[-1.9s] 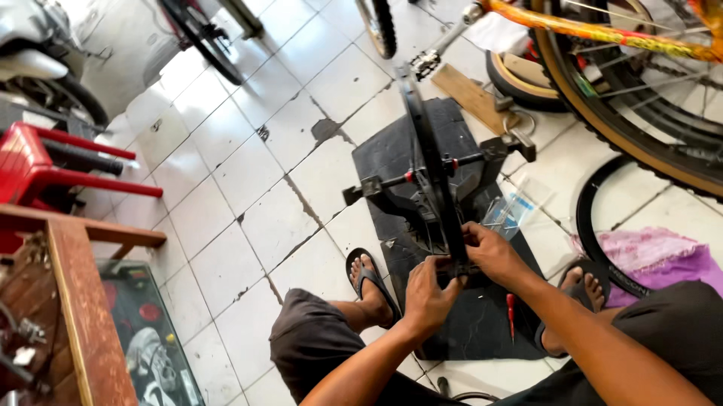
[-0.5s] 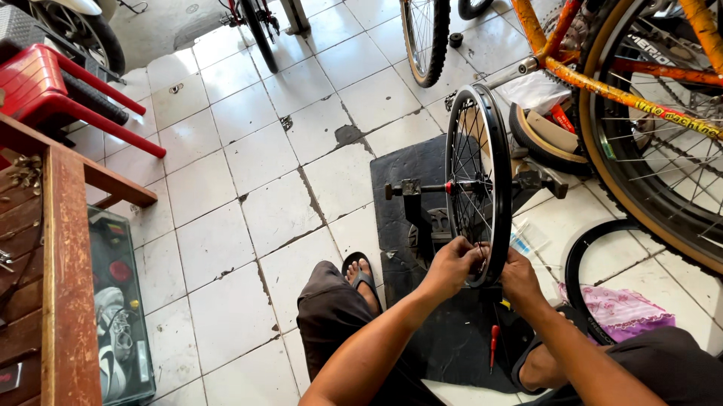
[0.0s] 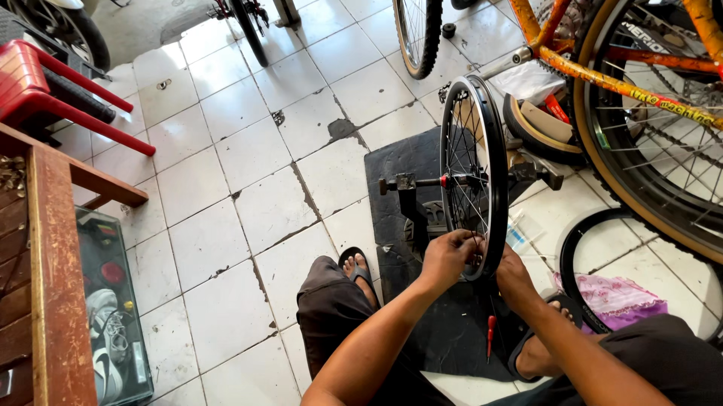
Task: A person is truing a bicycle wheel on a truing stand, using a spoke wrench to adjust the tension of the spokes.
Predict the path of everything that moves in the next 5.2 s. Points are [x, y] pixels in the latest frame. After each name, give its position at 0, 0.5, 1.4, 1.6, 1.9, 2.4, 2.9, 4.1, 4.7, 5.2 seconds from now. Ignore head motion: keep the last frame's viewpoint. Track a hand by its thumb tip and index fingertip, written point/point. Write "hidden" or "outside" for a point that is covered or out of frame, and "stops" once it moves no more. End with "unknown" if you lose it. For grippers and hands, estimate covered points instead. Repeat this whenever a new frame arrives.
left hand: [480, 238]/[479, 236] [478, 241]/[474, 239] [474, 238]/[478, 242] [476, 240]/[477, 245] [479, 252]/[470, 249] [477, 260]/[471, 255] [477, 256]/[474, 250] [478, 257]/[468, 249] [476, 252]/[469, 241] [468, 242]/[476, 241]

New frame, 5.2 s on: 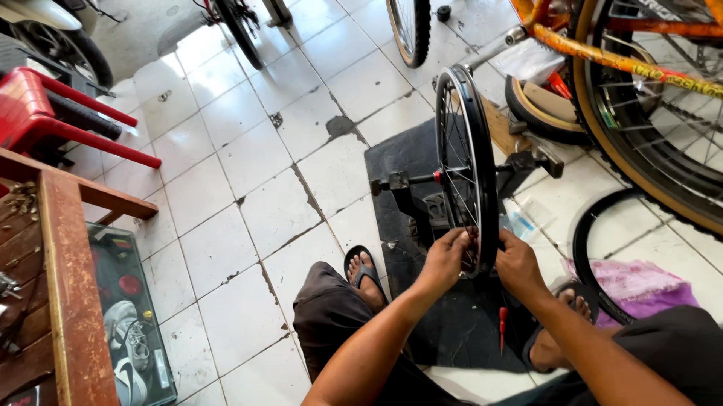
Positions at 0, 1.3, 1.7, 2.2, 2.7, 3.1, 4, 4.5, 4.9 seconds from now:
black spoked bicycle wheel with red hub ends: [465, 173] [455, 166] [461, 164] [457, 168] [457, 171] [471, 168] [457, 165] [455, 166] [478, 165]
left hand: [470, 232]/[479, 230] [454, 236]/[459, 239] [471, 232]/[467, 235] [472, 254]/[470, 237] [461, 240]/[452, 224] [472, 227]/[467, 240] [472, 232]/[474, 248] [452, 237]/[461, 253] [468, 215]/[466, 212]
right hand: [482, 235]/[478, 239] [495, 236]/[481, 225] [494, 238]/[482, 223] [479, 245]/[477, 236] [481, 231]/[472, 241] [484, 234]/[484, 236] [498, 219]/[491, 212] [483, 213]/[481, 199] [485, 215]/[477, 211]

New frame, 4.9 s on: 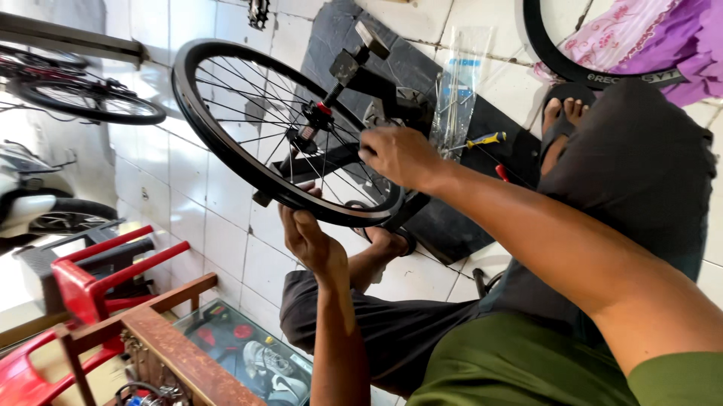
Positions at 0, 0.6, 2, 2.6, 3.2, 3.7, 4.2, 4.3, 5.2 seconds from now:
black spoked bicycle wheel with red hub ends: [299, 127] [304, 127] [320, 105] [301, 132] [309, 124] [297, 142] [301, 135] [303, 136] [313, 120]
left hand: [296, 214]/[314, 192] [222, 174]/[264, 156] [395, 179]/[405, 173] [372, 194]/[385, 183] [386, 191]/[395, 183] [371, 203]/[384, 190] [375, 193]/[379, 185] [381, 195]/[381, 188] [392, 177]/[381, 175]
right hand: [364, 149]/[360, 146] [347, 162]/[350, 165] [378, 167]/[390, 161] [363, 185]/[369, 169] [366, 191]/[373, 170] [348, 204]/[351, 193] [349, 189]/[352, 180] [350, 195]/[353, 186] [356, 190]/[353, 176]

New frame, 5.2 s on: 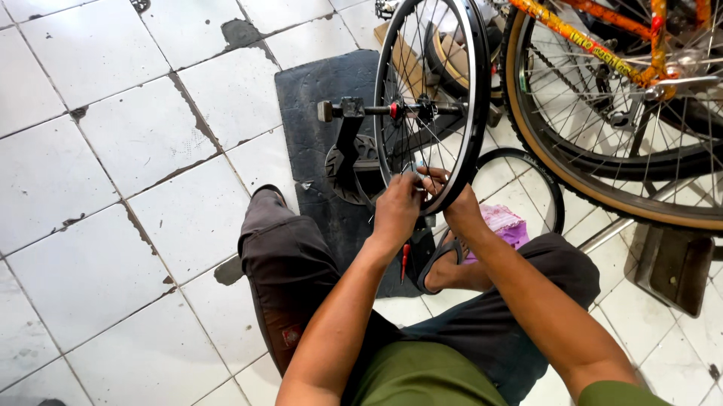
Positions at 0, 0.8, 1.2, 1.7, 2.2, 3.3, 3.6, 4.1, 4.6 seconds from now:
black spoked bicycle wheel with red hub ends: [430, 107] [427, 106] [402, 104] [401, 103] [404, 108] [411, 110] stops
left hand: [421, 193]/[418, 185] [418, 184]/[420, 166] [371, 164]/[370, 152] [405, 161]/[393, 163] [410, 163]/[402, 166] [397, 178]/[398, 176] [399, 177]/[397, 180] [396, 174]/[395, 190] [406, 172]/[401, 193]
right hand: [416, 177]/[415, 167] [421, 178]/[424, 182] [420, 183]/[417, 193] [417, 176]/[411, 189] [416, 174]/[410, 182] [425, 172]/[413, 171] [441, 158]/[427, 158] [414, 163]/[411, 164] [416, 164]/[410, 165]

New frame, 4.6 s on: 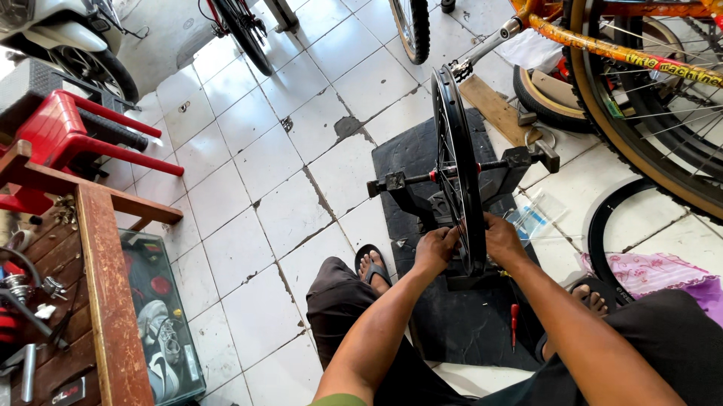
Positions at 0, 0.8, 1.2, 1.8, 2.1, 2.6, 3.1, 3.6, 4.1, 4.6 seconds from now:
left hand: [460, 227]/[460, 247] [459, 228]/[461, 250] [459, 239]/[463, 248] [468, 260]/[469, 255] [471, 243]/[473, 250] [454, 200]/[466, 196] [464, 152]/[469, 146] [458, 146]/[465, 141] [465, 151]/[472, 150] [465, 164]/[468, 160]
right hand: [465, 219]/[464, 219] [462, 225]/[462, 227] [457, 236]/[461, 230] [481, 237]/[473, 241] [486, 238]/[475, 236] [488, 221]/[489, 199] [484, 171]/[477, 164] [486, 161]/[477, 152] [482, 170]/[477, 167] [484, 174]/[480, 170]

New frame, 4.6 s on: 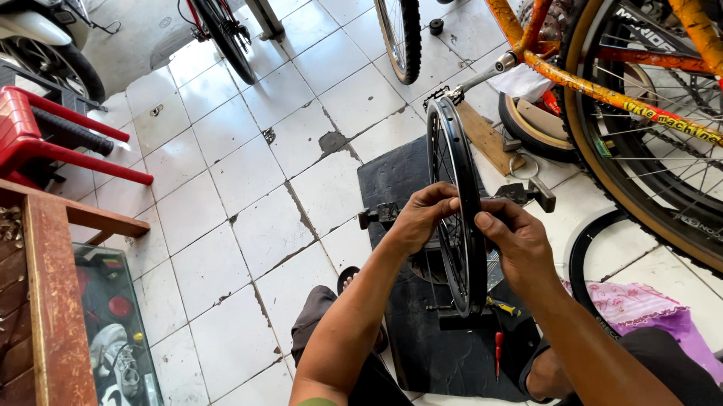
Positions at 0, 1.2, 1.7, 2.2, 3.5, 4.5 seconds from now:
left hand: [460, 201]/[462, 198] [470, 209]/[467, 210] [474, 214]/[473, 218] [473, 216]/[475, 215] [462, 226]/[463, 220] [456, 251]/[467, 242]
right hand: [481, 215]/[476, 209] [481, 225]/[477, 214] [480, 229]/[478, 220] [478, 230]/[480, 217] [481, 244]/[485, 226] [487, 328]/[487, 331]

